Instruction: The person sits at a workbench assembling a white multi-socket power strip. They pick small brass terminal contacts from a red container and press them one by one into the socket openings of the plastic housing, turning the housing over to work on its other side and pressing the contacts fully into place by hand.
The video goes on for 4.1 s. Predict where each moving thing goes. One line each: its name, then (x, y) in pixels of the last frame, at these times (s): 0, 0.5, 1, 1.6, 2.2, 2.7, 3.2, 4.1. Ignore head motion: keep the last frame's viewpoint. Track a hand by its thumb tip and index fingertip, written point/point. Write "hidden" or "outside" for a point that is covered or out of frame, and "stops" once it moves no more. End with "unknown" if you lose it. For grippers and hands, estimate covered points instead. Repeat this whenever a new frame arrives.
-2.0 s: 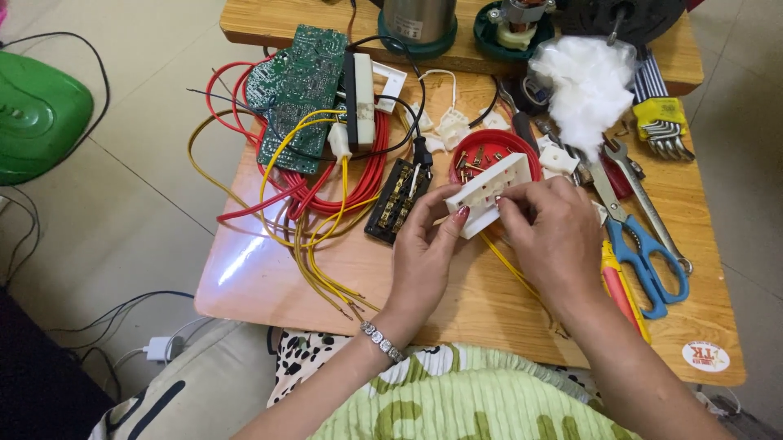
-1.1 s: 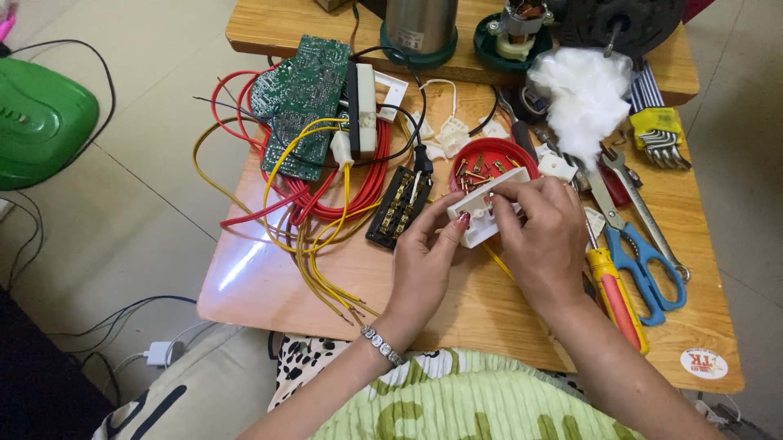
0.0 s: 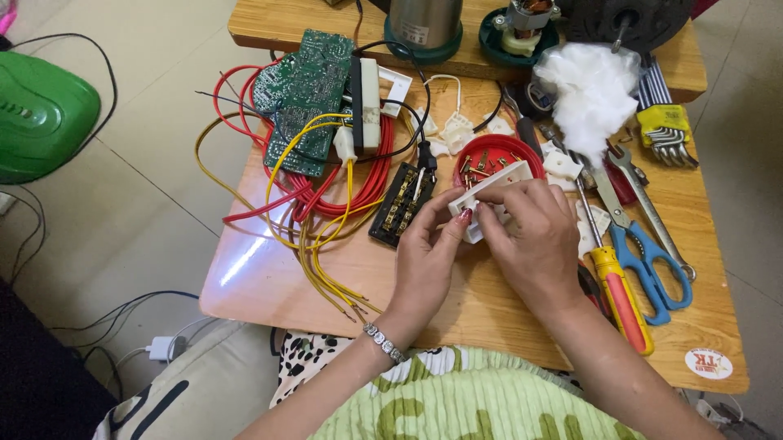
white plastic socket housing: (489, 196) (488, 196) (488, 191) (494, 190) (506, 195) (504, 192) (503, 193) (517, 197)
left hand: (460, 215)/(461, 189) (457, 215)/(457, 186) (453, 214)/(459, 187) (448, 212)/(460, 189) (456, 213)/(469, 190) (453, 209)/(463, 187) (447, 205)/(457, 187) (463, 205)/(476, 187)
right hand: (483, 206)/(478, 194) (482, 206)/(482, 200) (471, 206)/(469, 198) (467, 211)/(464, 204) (474, 234)/(472, 224) (479, 235)/(478, 227) stops

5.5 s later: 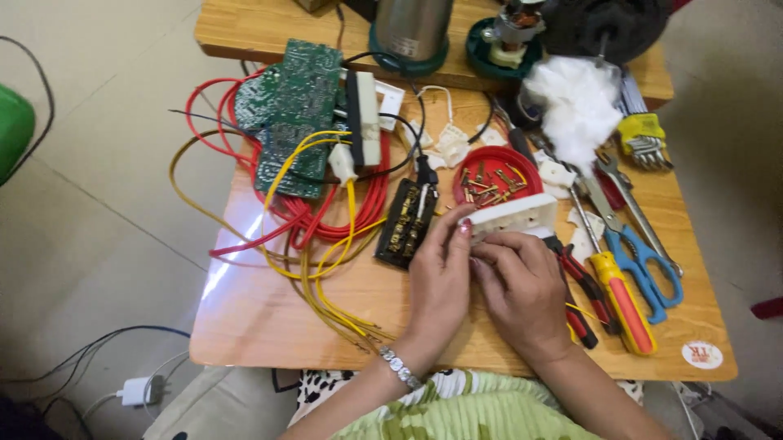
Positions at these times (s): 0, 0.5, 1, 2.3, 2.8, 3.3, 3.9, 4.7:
white plastic socket housing: (509, 220) (494, 218) (490, 218) (497, 225) (493, 222) (498, 221) stops
left hand: (462, 229)/(476, 206) (445, 227)/(458, 206) (444, 230)/(455, 206) (454, 239)/(462, 219) (450, 236)/(459, 216) (455, 237)/(463, 216) stops
right hand: (475, 259)/(471, 252) (460, 255)/(457, 247) (464, 252)/(464, 245) (468, 267)/(470, 253) (489, 253)/(490, 239) (485, 255)/(489, 241) (471, 270)/(471, 249) (472, 274)/(473, 261)

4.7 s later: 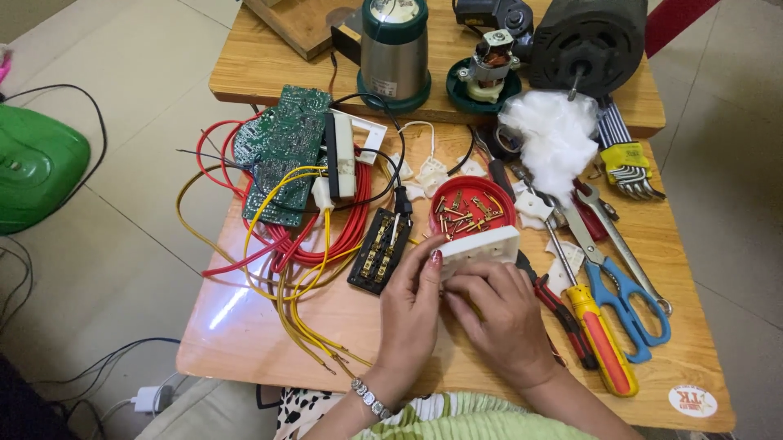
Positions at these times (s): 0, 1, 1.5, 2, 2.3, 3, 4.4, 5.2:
white plastic socket housing: (477, 251) (459, 243) (439, 243) (427, 246) (440, 253) (443, 252) (463, 254) (463, 261)
small white cotton wad: hidden hidden (486, 240) (450, 270) (459, 253) hidden hidden hidden
left hand: (437, 265)/(446, 240) (423, 264)/(429, 241) (436, 282)/(414, 223) (419, 265)/(403, 222) (428, 268)/(419, 225) (427, 272)/(421, 224) (451, 282)/(445, 227) (450, 280)/(452, 233)
right hand: (450, 297)/(451, 285) (450, 284)/(455, 271) (493, 253)/(495, 242) (458, 287)/(457, 269) (470, 271)/(467, 252) (469, 263)/(474, 251) (486, 243)/(488, 241) (499, 239)/(494, 227)

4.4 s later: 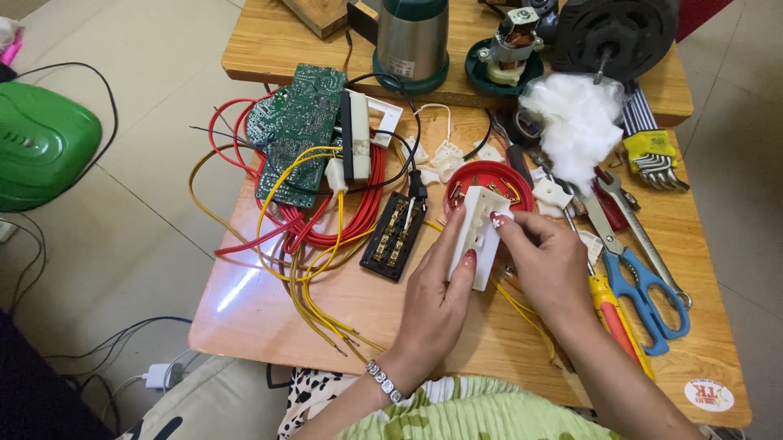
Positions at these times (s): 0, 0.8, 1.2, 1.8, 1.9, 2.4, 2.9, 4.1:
white plastic socket housing: (480, 237) (480, 244) (488, 258) (487, 260) (487, 259) (484, 265) stops
left hand: (469, 264)/(463, 209) (468, 261)/(471, 215) (466, 259)/(481, 222) (457, 252)/(481, 224) (457, 252)/(481, 225) (458, 251)/(478, 221) (459, 248)/(465, 222) (454, 250)/(468, 226)
right hand: (504, 227)/(504, 225) (517, 223)/(512, 211) (513, 229)/(509, 213) (510, 224)/(503, 214) (512, 225)/(503, 215) (496, 233)/(480, 220) (479, 239)/(465, 226) (483, 242)/(470, 228)

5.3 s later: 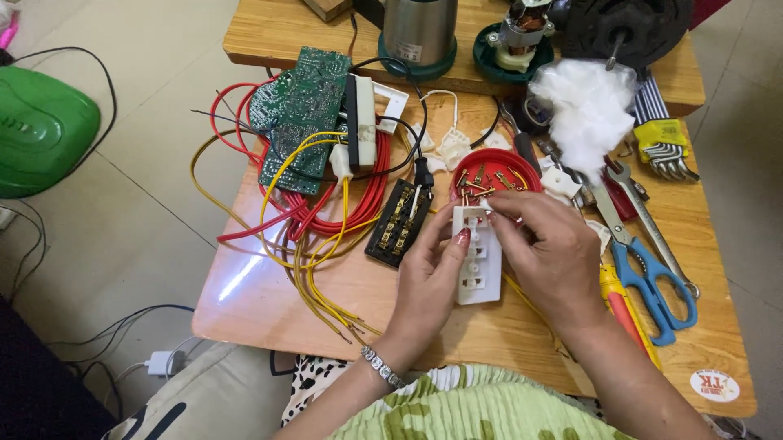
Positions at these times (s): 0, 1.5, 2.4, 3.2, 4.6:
white plastic socket housing: (477, 254) (477, 240) (478, 227) (481, 234) (487, 238)
small white cotton wad: (485, 205) (479, 204) (504, 206) hidden hidden
left hand: (464, 240)/(461, 201) (471, 239)/(445, 192) (485, 253)/(446, 202) (495, 263)/(458, 203) (500, 267)/(467, 200)
right hand: (493, 215)/(487, 203) (487, 216)/(483, 203) (510, 217)/(507, 203) (487, 232)/(482, 222) (489, 237)/(490, 227)

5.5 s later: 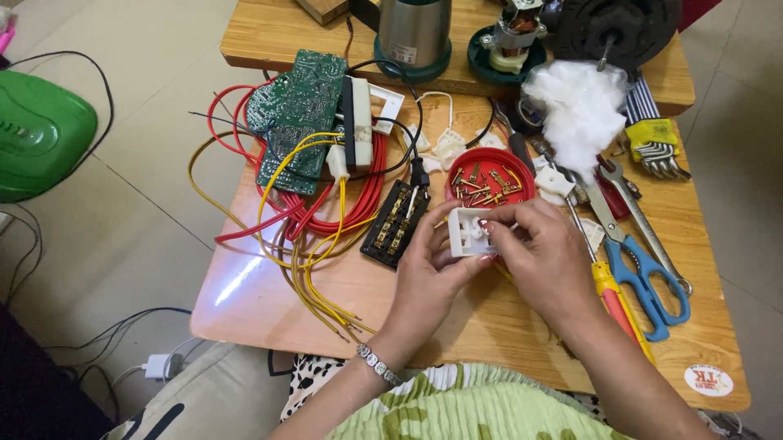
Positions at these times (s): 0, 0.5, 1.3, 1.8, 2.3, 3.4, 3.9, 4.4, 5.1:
left hand: (491, 260)/(456, 198) (495, 261)/(460, 197) (492, 260)/(455, 197) (494, 262)/(460, 196) (502, 267)/(469, 198) (505, 269)/(472, 198) (500, 270)/(470, 201) (490, 255)/(454, 195) (469, 246)/(442, 196)
right hand: (493, 232)/(488, 222) (489, 236)/(483, 226) (491, 236)/(484, 227) (493, 248)/(486, 239) (503, 256)/(491, 252) (497, 237)/(487, 256) (492, 234)/(489, 268) (510, 236)/(503, 252) (520, 253)/(520, 249)

